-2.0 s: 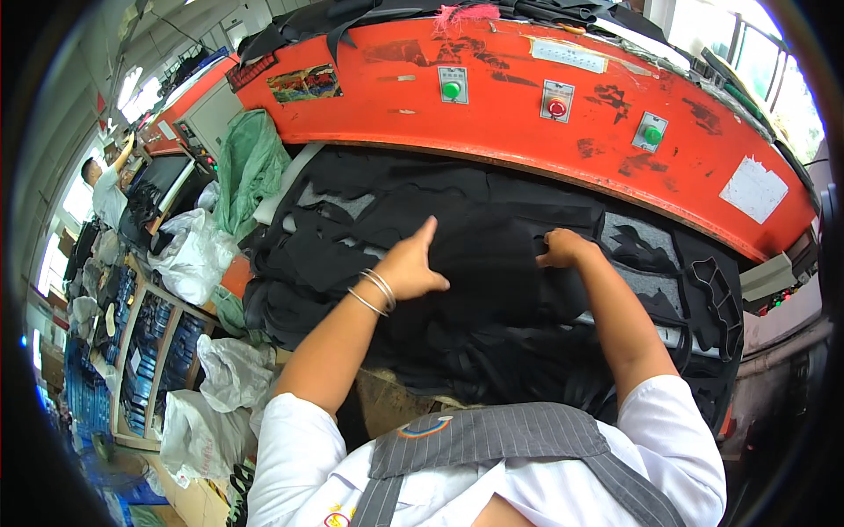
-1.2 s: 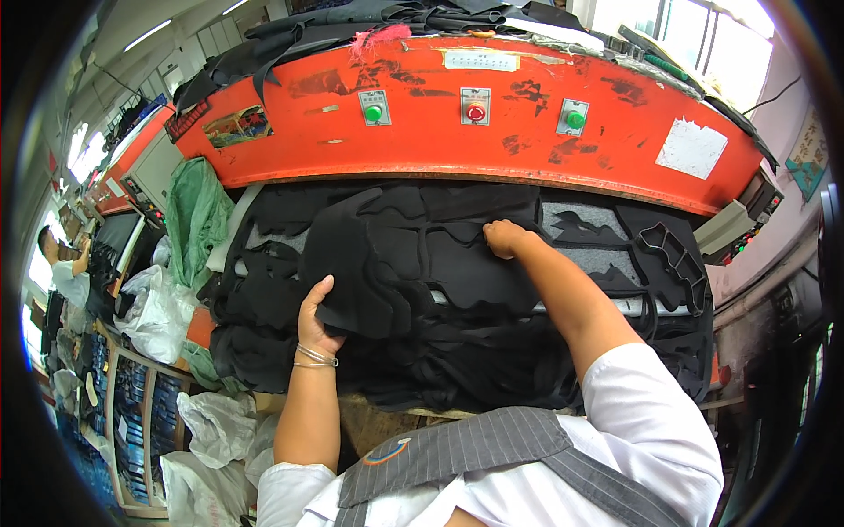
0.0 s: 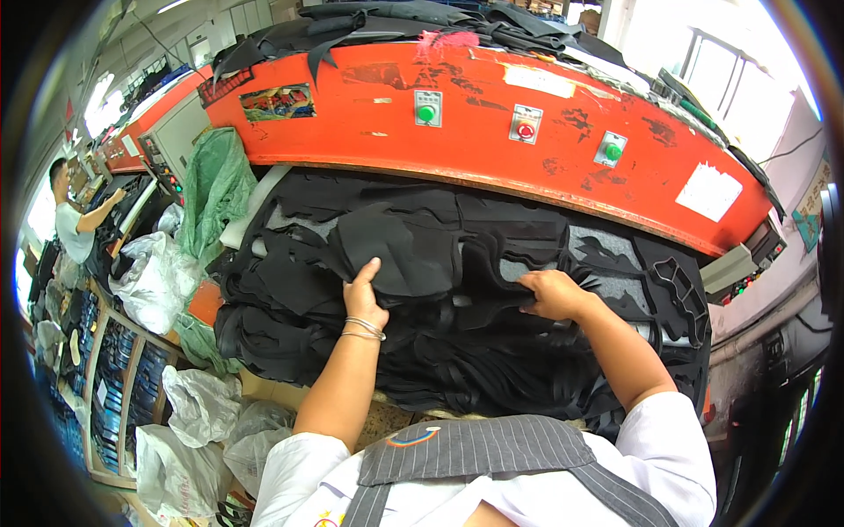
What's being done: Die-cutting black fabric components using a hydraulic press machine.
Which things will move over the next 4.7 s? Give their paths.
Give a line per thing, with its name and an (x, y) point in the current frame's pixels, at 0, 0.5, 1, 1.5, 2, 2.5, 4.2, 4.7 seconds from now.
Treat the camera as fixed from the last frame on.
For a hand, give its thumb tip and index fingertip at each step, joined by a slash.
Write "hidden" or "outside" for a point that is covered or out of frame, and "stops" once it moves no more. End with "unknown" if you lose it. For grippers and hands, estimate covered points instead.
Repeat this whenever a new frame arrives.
stack of black die-cut fabric pieces: (396, 253) (396, 262) (416, 271) (400, 270) (513, 239) (388, 294) hidden hidden
left hand: (376, 260)/(374, 253) (372, 260)/(380, 260) (391, 272)/(393, 268) (364, 271)/(380, 267) (469, 246)/(494, 237) (344, 345)/(379, 315) unknown
right hand: (531, 307)/(517, 267) (388, 266)/(408, 240) (573, 204)/(578, 218) (542, 206)/(542, 208) (553, 217)/(548, 220) (455, 273)/(444, 259) outside unknown

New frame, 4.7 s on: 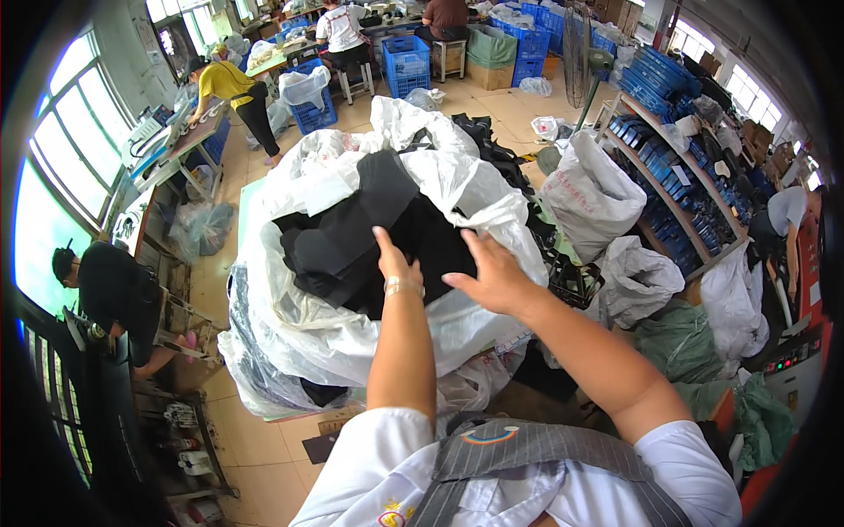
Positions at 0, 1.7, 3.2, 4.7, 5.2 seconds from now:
bundle of black die-cut fabric pieces: hidden outside hidden (692, 522) hidden
left hand: (374, 229)/(391, 248) (748, 264)/(744, 243) (699, 520)/(696, 514) (711, 516)/(702, 526) (712, 512)/(695, 514)

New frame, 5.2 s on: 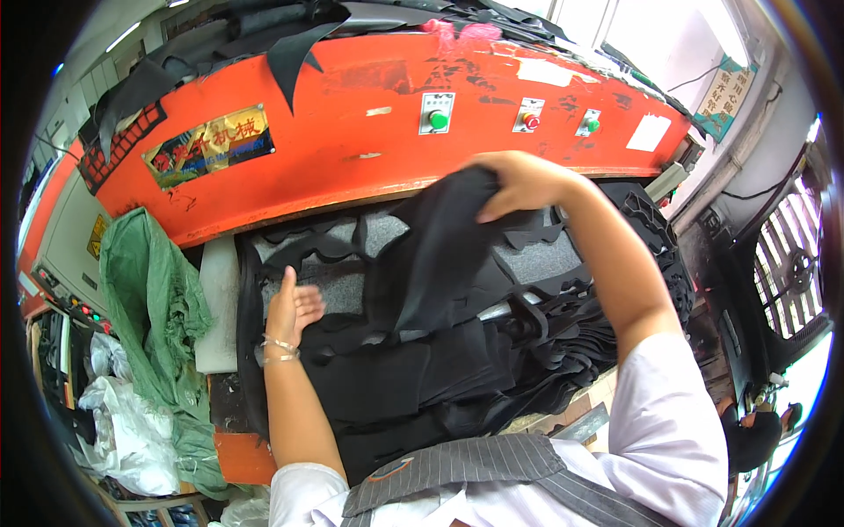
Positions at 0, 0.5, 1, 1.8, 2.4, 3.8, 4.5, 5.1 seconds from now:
bundle of black die-cut fabric pieces: (442, 250) (658, 285) (624, 294) (457, 305) (439, 276) (234, 339) (258, 520) outside
left hand: (290, 269)/(313, 293) (433, 275)/(425, 249) (431, 273)/(417, 246) (425, 263)/(425, 248) (469, 367)/(460, 331) (239, 386)/(238, 364) outside outside
right hand: (489, 219)/(462, 175) (693, 306)/(692, 260) (667, 301)/(660, 254) (494, 262)/(467, 238) (460, 260)/(454, 229) (258, 372)/(259, 297) (335, 395)/(341, 357) (313, 375)/(301, 350)

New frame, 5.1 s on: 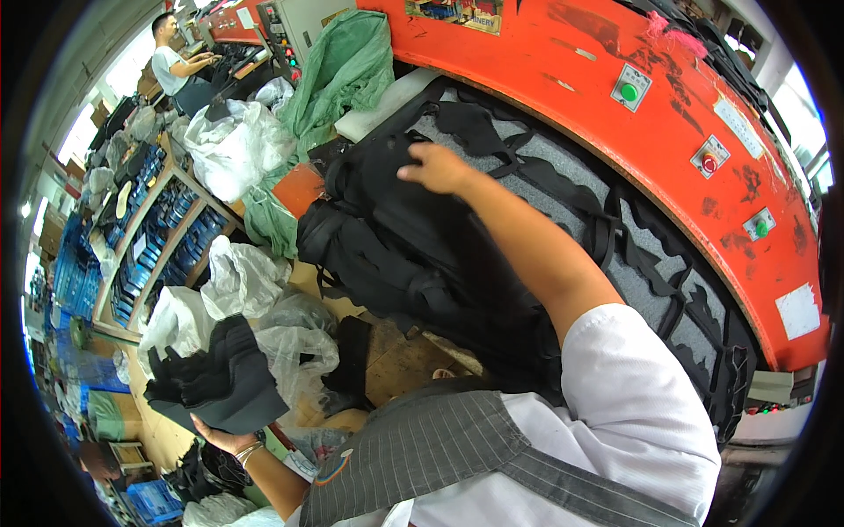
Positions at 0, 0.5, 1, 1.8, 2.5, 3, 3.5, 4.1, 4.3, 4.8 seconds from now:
bundle of black die-cut fabric pieces: (218, 379) (229, 403) (231, 415) (243, 449) (250, 449) (260, 459) (260, 461) hidden hidden outside
small bunch of black fabric pieces: (402, 178) (435, 186) (464, 174) (452, 221) (488, 172) (430, 92) (197, 403) hidden hidden hidden
left hand: (191, 415)/(196, 395) (207, 440)/(210, 421) (213, 445)/(215, 427) (226, 476)/(228, 458) (230, 480)/(235, 462) (240, 483)/(240, 467) (260, 452)/(248, 454) outside outside outside
right hand: (400, 176)/(411, 161) (447, 183)/(461, 188) (487, 182)/(483, 186) (473, 259)/(482, 204) (494, 203)/(516, 167) (470, 126)/(475, 85) (243, 402)/(215, 390) unknown

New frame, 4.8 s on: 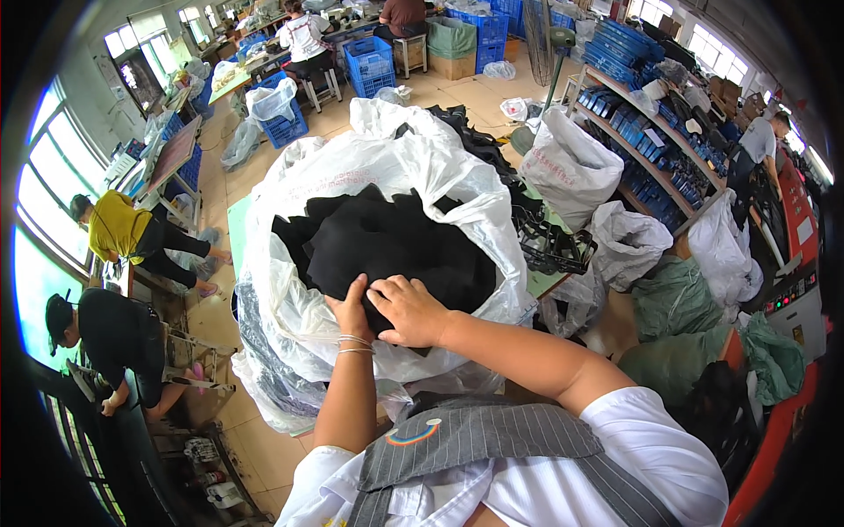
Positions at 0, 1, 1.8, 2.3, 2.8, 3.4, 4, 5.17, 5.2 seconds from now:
bundle of black die-cut fabric pieces: (376, 250) (430, 279) (385, 254) (385, 254) hidden hidden hidden hidden hidden
large white plastic bag: (389, 257) (446, 256) (388, 262) (376, 265) (344, 245) (368, 271) (394, 267) (416, 333) (421, 329)
left hand: (362, 277)/(340, 271) (437, 266)/(476, 260) (305, 289)/(249, 285) (225, 290)/(216, 294) (89, 136)/(93, 141) (407, 207)/(390, 182) (455, 237)/(435, 206) (313, 351)/(292, 273) (304, 364)/(287, 252)
right hand: (386, 335)/(373, 292) (501, 165)/(492, 166) (445, 278)/(438, 231) (447, 233)/(450, 196) (522, 36)/(518, 33) (453, 85)/(446, 86) (497, 207)/(491, 160) (317, 327)/(304, 309) (318, 314)/(312, 306)

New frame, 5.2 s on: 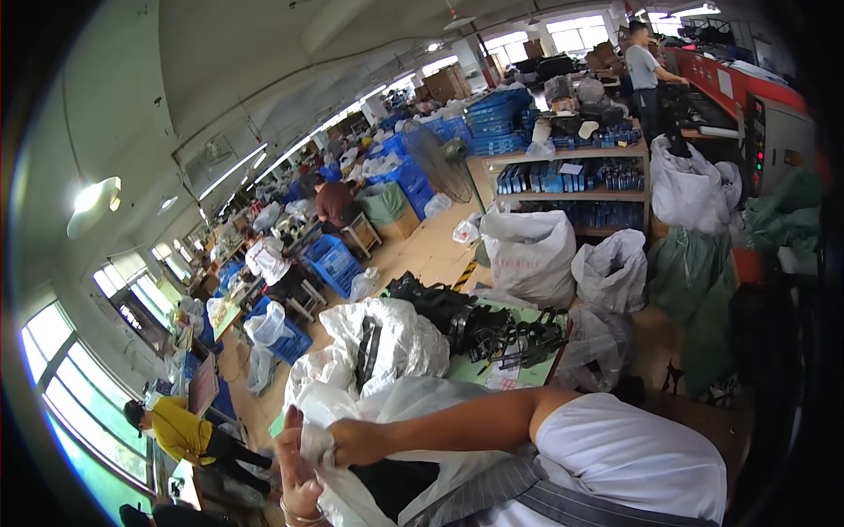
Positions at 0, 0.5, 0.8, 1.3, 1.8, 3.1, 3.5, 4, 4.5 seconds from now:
large white plastic bag: (402, 455) (407, 452) (422, 454) (433, 460) (430, 461) (455, 400) (542, 403) (627, 402) (651, 367)
left hand: (315, 487)/(292, 430) (342, 426)/(337, 416) (397, 447)/(390, 419) (361, 409)/(406, 426) (396, 448)/(392, 444) (423, 485)/(418, 487) (519, 453)/(522, 460) (709, 342)/(711, 367) (744, 312)/(744, 341)
right hand: (333, 464)/(329, 462) (329, 418)/(311, 397) (333, 459)/(316, 450) (371, 406)/(372, 392) (362, 412)/(390, 428) (521, 222)/(521, 215) (714, 214)/(720, 216) (709, 319)/(726, 313) (697, 375)/(706, 357)

